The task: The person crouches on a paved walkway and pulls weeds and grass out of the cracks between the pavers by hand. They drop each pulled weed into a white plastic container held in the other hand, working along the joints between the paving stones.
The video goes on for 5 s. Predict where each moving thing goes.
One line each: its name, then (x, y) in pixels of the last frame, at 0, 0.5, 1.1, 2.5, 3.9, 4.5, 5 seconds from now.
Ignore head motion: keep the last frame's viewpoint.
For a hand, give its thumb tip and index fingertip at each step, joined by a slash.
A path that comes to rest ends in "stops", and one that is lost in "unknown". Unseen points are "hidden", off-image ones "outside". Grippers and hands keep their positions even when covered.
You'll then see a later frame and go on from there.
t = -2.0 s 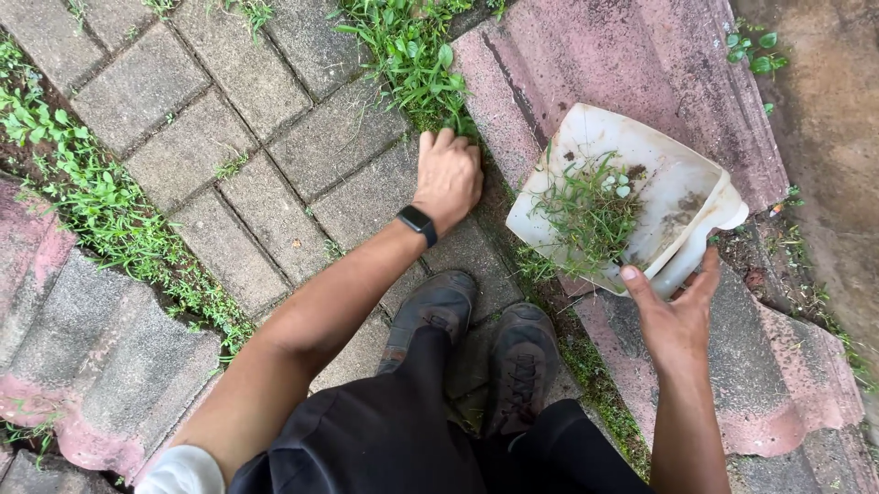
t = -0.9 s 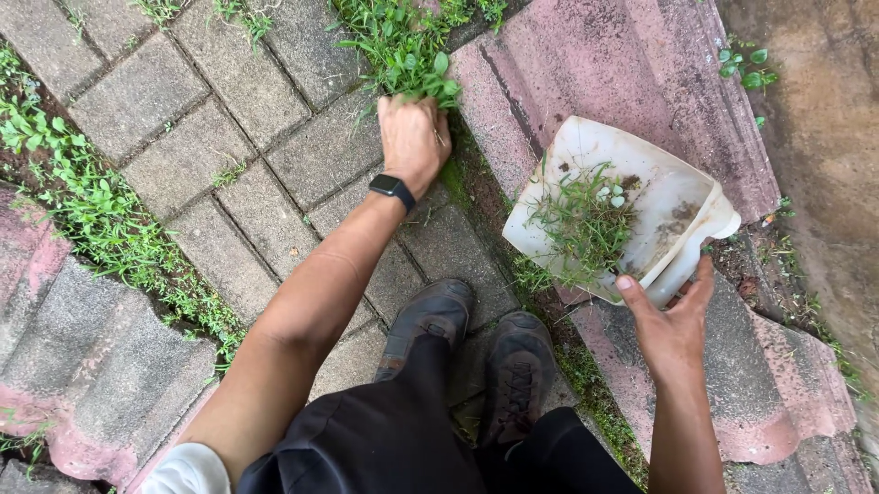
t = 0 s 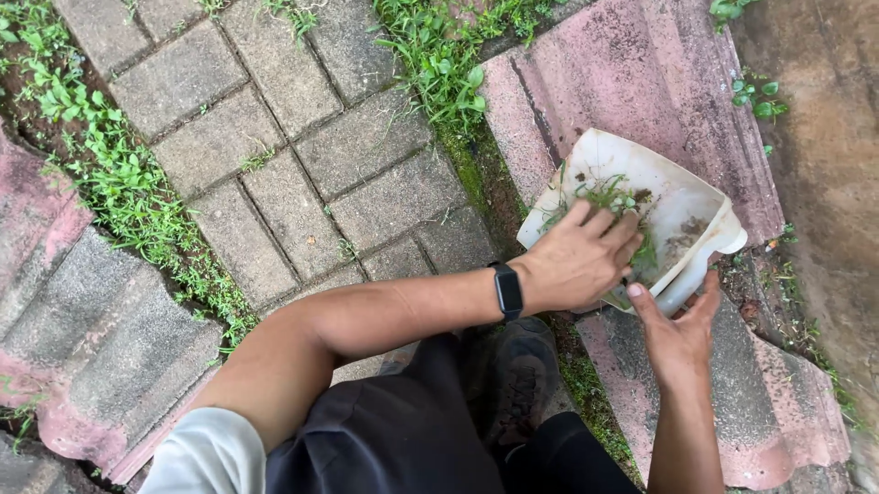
pile of pulled grass and weeds: (613, 213) (605, 231) (602, 235) (625, 225) (605, 235) (632, 228) (607, 237)
broad-leaved weed sprig: (474, 89) (474, 89) (474, 89) (474, 89) (514, 149) (649, 258) (651, 256)
left hand: (614, 271)/(629, 229) (478, 154)/(464, 136) (467, 131)/(462, 128) (598, 273)/(604, 249) (494, 171)/(493, 172) (602, 260)/(612, 232) (486, 157)/(458, 120)

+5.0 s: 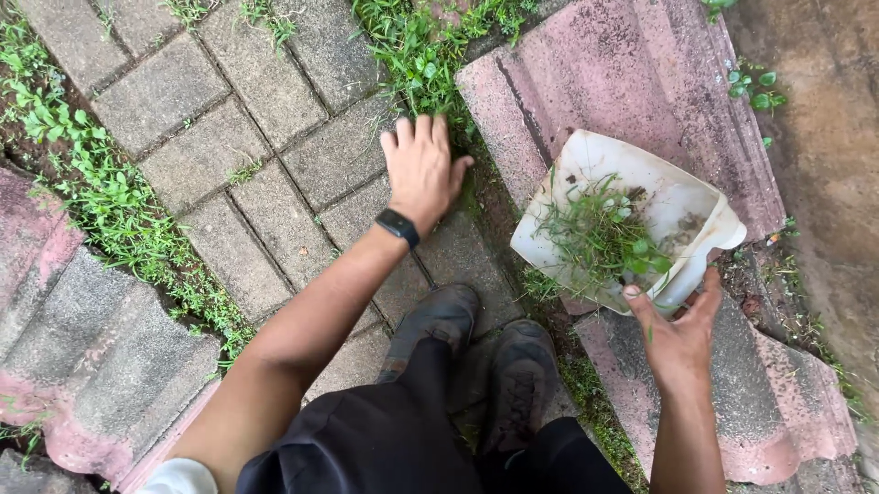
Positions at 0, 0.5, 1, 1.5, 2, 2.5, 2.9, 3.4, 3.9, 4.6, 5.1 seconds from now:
pile of pulled grass and weeds: (599, 236) (600, 234) (603, 234) (618, 234) (600, 236) stops
small dark plastic fragment: hidden hidden hidden hidden hidden (487, 150) (525, 173) (523, 166) (524, 168) hidden hidden
left hand: (472, 159)/(441, 123) (453, 129)/(451, 129) (444, 92)/(447, 101) (581, 271)/(588, 231) (465, 169)/(448, 154) (480, 154)/(483, 150) (511, 176)/(515, 170) (505, 165)/(514, 174) (513, 182)/(525, 165) (479, 164)/(454, 145) (457, 135)/(447, 130)

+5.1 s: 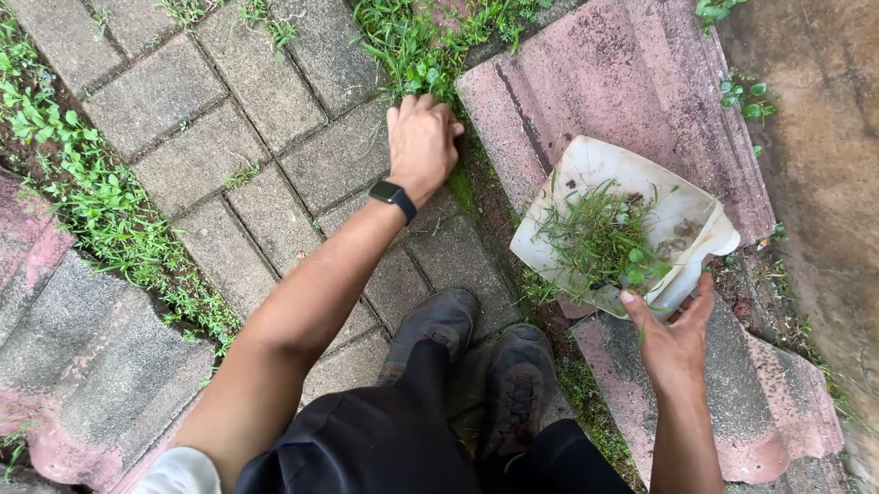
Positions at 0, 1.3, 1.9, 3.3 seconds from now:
left hand: (454, 137)/(445, 132) (470, 146)/(463, 154) (571, 267)/(587, 242) (440, 118)/(441, 112)

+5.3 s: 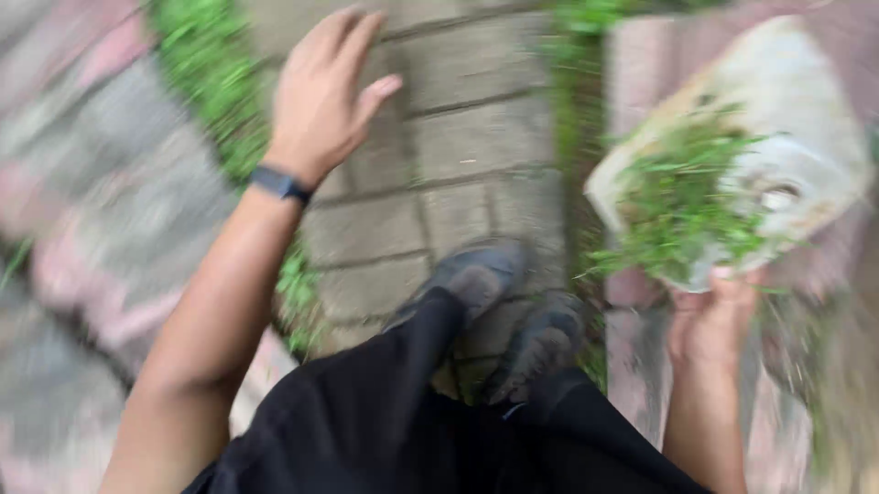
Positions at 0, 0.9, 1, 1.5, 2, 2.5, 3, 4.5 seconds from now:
white cut-open plastic jug: (731, 162) outside outside outside outside outside outside outside
pile of pulled grass and weeds: (683, 199) outside outside hidden hidden hidden hidden hidden
right hand: (719, 269)/(744, 233) outside outside unknown

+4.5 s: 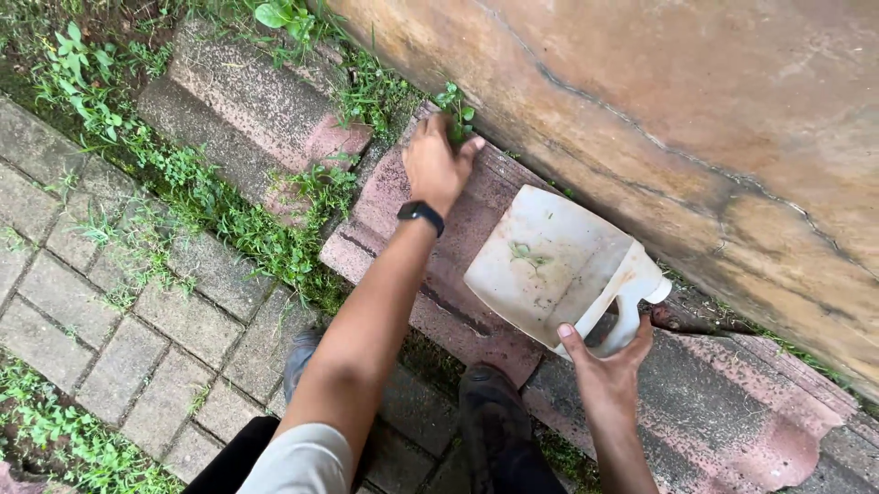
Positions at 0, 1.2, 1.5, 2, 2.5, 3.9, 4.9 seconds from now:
white cut-open plastic jug: (563, 270) (564, 276) (557, 273) (525, 278) (494, 254) stops
small tuft of grass: hidden hidden hidden hidden (302, 272) (411, 264) (446, 256)
left hand: (480, 141)/(450, 122) (511, 176)/(516, 163) (525, 260)/(539, 250) (276, 275)/(250, 294) (346, 307)/(315, 287) (414, 301)/(404, 274) (307, 277)/(293, 264)
right hand: (556, 330)/(656, 325) (553, 342)/(654, 337) (546, 339)/(643, 330) (529, 333)/(608, 310) (491, 322)/(575, 291) (476, 328)/(557, 292) (484, 330)/(570, 297)

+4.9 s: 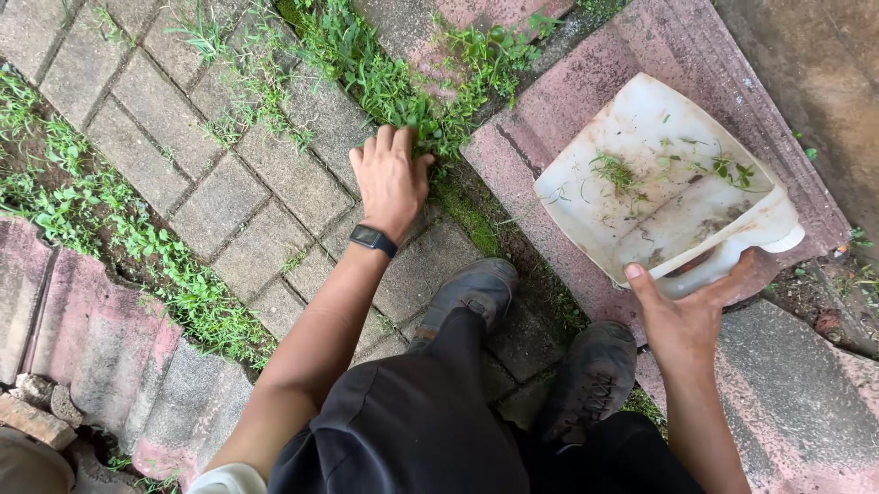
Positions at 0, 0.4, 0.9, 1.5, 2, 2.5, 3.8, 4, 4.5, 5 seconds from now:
white cut-open plastic jug: (665, 187) (661, 186) (666, 186) (665, 187) (653, 183) (653, 184) (643, 180) (654, 186) (665, 213) (672, 217)
clump of thin leafy weeds: (416, 126) (418, 123) (470, 93) (663, 181) (664, 171) (666, 171) hidden hidden hidden hidden
bushy green weed clump: (481, 65) (481, 65) (481, 65) (481, 65) (481, 65) (497, 63) (612, 144) (632, 176) (631, 207) (639, 207)
left hand: (427, 154)/(413, 133) (445, 160)/(434, 145) (437, 131)/(433, 137) (611, 251)/(628, 199) (499, 92)/(482, 14) (480, 83)/(469, 80) (605, 93)/(601, 109) (624, 228)/(646, 188) (505, 83)/(466, 100) (493, 89)/(474, 100)
right hand: (629, 272)/(758, 263) (625, 273)/(757, 261) (625, 272)/(756, 263) (628, 274)/(748, 260) (618, 268)/(751, 252) (616, 265)/(751, 251) (609, 259)/(741, 235) (626, 267)/(754, 245) (646, 291)/(766, 274) (644, 295)/(771, 278)

